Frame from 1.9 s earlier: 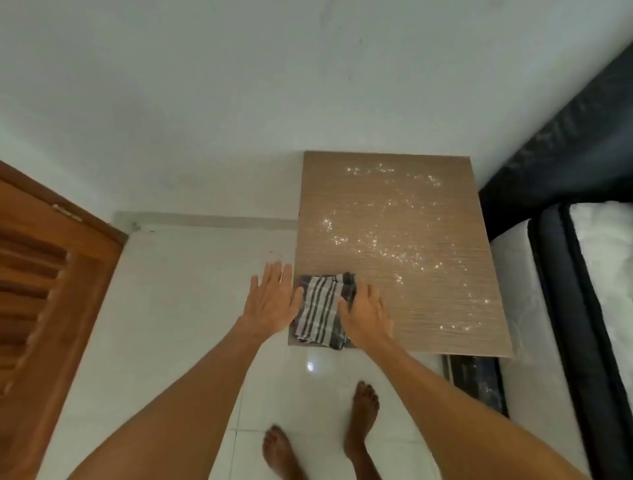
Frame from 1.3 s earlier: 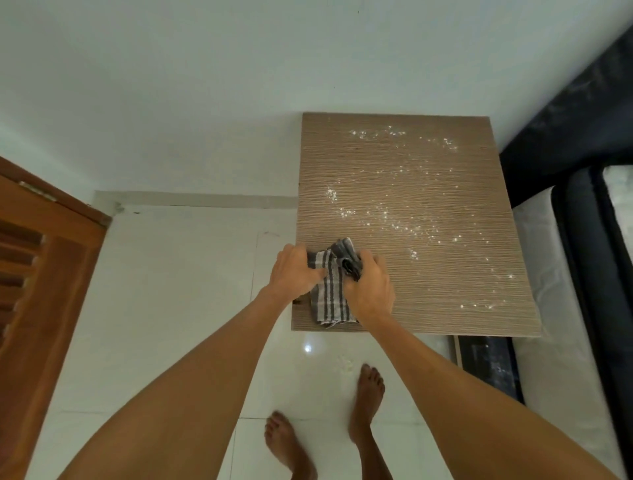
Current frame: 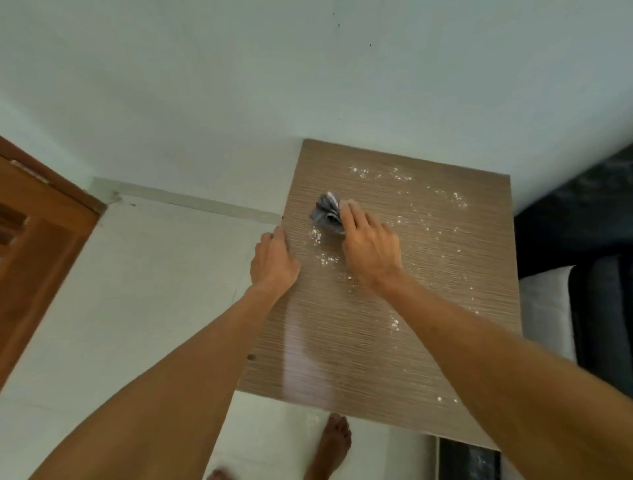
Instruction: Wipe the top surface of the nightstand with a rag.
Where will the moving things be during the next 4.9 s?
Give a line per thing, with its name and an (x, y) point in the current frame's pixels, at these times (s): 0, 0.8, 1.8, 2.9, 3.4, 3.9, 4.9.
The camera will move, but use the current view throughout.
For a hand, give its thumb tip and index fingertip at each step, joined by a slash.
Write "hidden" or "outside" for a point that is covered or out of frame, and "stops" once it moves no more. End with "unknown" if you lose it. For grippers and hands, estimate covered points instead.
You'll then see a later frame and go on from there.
striped gray rag: (328, 214) (312, 155) (290, 229) (257, 382) (317, 352) (373, 173) (342, 216)
left hand: (287, 249)/(286, 232) (286, 251)/(278, 217) (276, 250)/(288, 236) (238, 327)/(262, 331) (283, 288)/(289, 297) (322, 247)/(316, 233) (312, 263)/(315, 233)
right hand: (350, 239)/(346, 206) (315, 168)/(317, 148) (289, 238)/(291, 201) (278, 406)/(249, 363) (348, 372)/(302, 329) (389, 187)/(371, 148) (345, 226)/(343, 204)

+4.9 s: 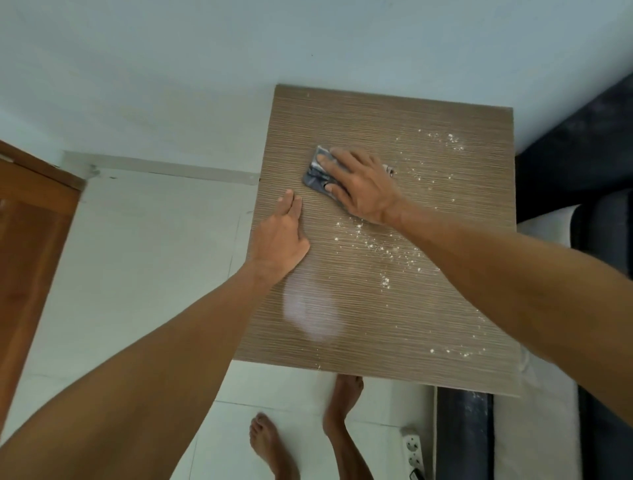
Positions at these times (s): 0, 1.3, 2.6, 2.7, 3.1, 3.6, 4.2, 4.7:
striped gray rag: (322, 172) (367, 252) (373, 173) (367, 173) (346, 255) (324, 348) (383, 321) (450, 127)
left hand: (295, 227)/(296, 194) (331, 228)/(327, 197) (333, 210)/(326, 185) (332, 210)/(327, 184) (312, 235)/(314, 199) (299, 292)/(302, 255) (348, 287)/(350, 250) (388, 222)/(381, 194)
right hand: (328, 183)/(325, 159) (381, 279)/(364, 232) (375, 167)/(370, 142) (367, 173)/(363, 143) (345, 276)/(342, 228) (343, 384)/(312, 329) (414, 340)/(377, 297) (472, 145)/(463, 103)

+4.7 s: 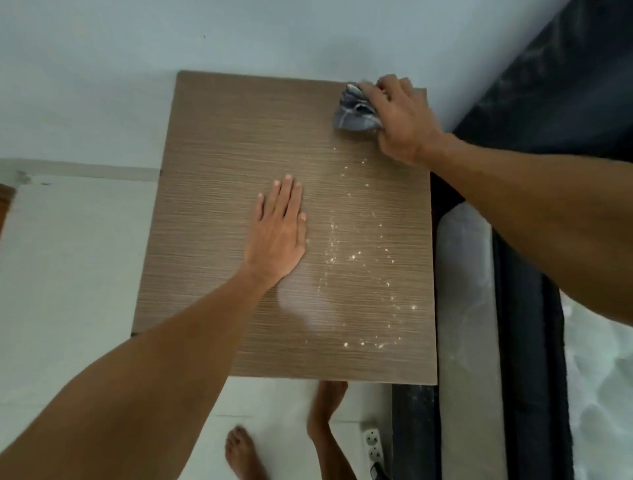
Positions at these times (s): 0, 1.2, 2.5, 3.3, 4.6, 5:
striped gray rag: (357, 110) (305, 211) (381, 165) (358, 206) (414, 240) (406, 107)
left hand: (298, 213)/(292, 183) (281, 232)/(280, 202) (332, 237)/(328, 205) (331, 236)/(327, 207) (363, 258)/(359, 224) (364, 245)/(359, 213)
right hand: (381, 128)/(367, 83) (315, 229)/(313, 197) (397, 182)/(389, 141) (365, 224)/(360, 190) (437, 268)/(420, 220) (426, 129)/(417, 89)

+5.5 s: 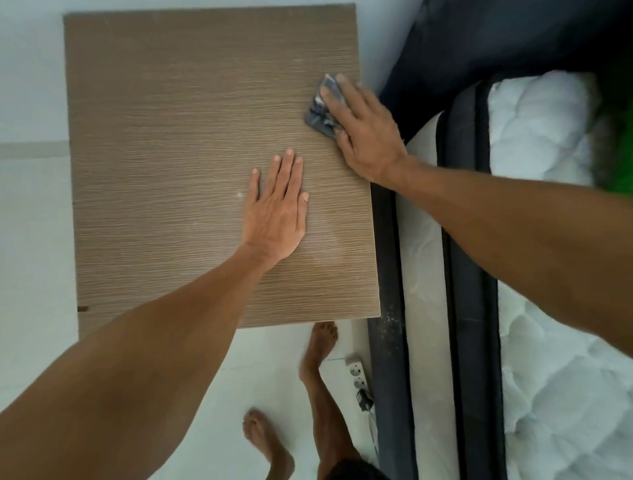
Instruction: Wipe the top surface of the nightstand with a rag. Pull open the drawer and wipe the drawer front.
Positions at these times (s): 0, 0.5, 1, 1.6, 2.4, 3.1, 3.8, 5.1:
striped gray rag: (325, 109) (337, 264) (313, 369) (225, 374) (142, 350) (201, 335) (334, 314) (196, 360)
wide wood-grain drawer: hidden hidden (218, 343) (241, 331) (234, 351) (253, 342) (242, 337) (240, 349)
left hand: (300, 192)/(292, 159) (302, 219)/(294, 186) (249, 345)/(247, 307) (147, 370)/(138, 344) (126, 364)/(130, 340) (184, 364)/(187, 337) (222, 367)/(212, 330) (121, 338)/(122, 330)
right hand: (340, 130)/(331, 94) (350, 292)/(337, 255) (347, 388)/(307, 353) (246, 390)/(220, 363) (162, 371)/(143, 339) (227, 356)/(216, 329) (355, 341)/(351, 310) (212, 369)/(198, 354)

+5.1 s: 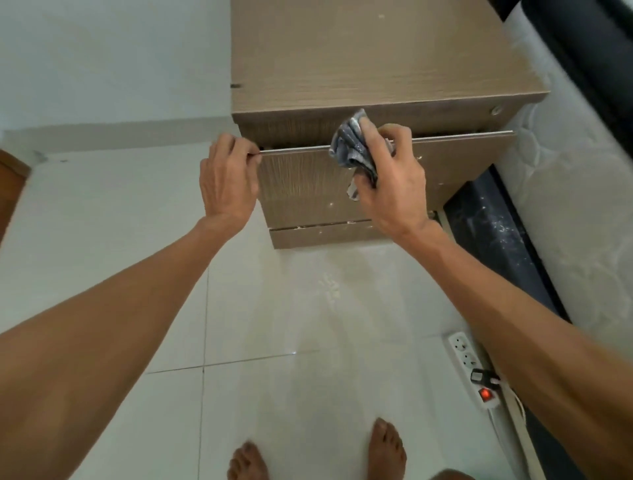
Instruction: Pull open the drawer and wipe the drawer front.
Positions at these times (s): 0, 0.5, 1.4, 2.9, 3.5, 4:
striped gray rag: (353, 148) (288, 148) (293, 160) (459, 164) (294, 179) (281, 207)
wide wood-grain drawer: (381, 181) (376, 168) (379, 169) (366, 171) (372, 168) (375, 170)
left hand: (252, 156)/(252, 152) (253, 151)/(251, 144) (266, 160)/(269, 145) (250, 169)/(236, 139) (236, 166)/(247, 137) (226, 203)/(239, 189)
right hand: (365, 175)/(366, 120) (303, 164)/(287, 136) (308, 173)/(284, 161) (458, 165)/(486, 156) (289, 188)/(301, 173) (282, 213)/(276, 193)

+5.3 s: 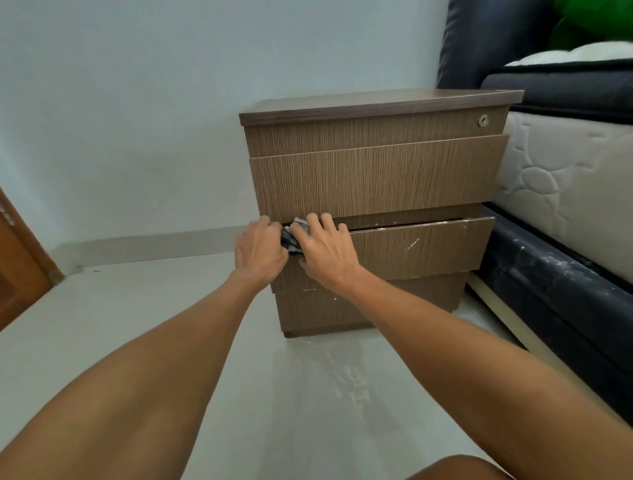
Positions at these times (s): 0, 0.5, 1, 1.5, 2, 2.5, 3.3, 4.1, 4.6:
striped gray rag: (294, 236) (392, 227) (460, 218) (495, 263) (471, 238) (437, 227) (284, 266) (333, 276) (421, 261)
narrower wood-grain drawer: (384, 253) (379, 256) (376, 254) (379, 254) (370, 251) (375, 248) stops
left hand: (276, 240)/(277, 235) (332, 233)/(330, 232) (332, 231)/(329, 233) (332, 232)/(327, 232) (331, 225)/(320, 229) (274, 235)/(274, 232) (270, 253)/(276, 233) (296, 278)/(312, 250) (321, 277)/(345, 250)
right hand: (305, 260)/(300, 230) (400, 249)/(400, 217) (474, 234)/(468, 213) (501, 262)/(520, 245) (473, 240)/(488, 222) (425, 229)/(465, 212) (298, 283)/(282, 253) (353, 289)/(325, 268) (430, 282)/(419, 244)

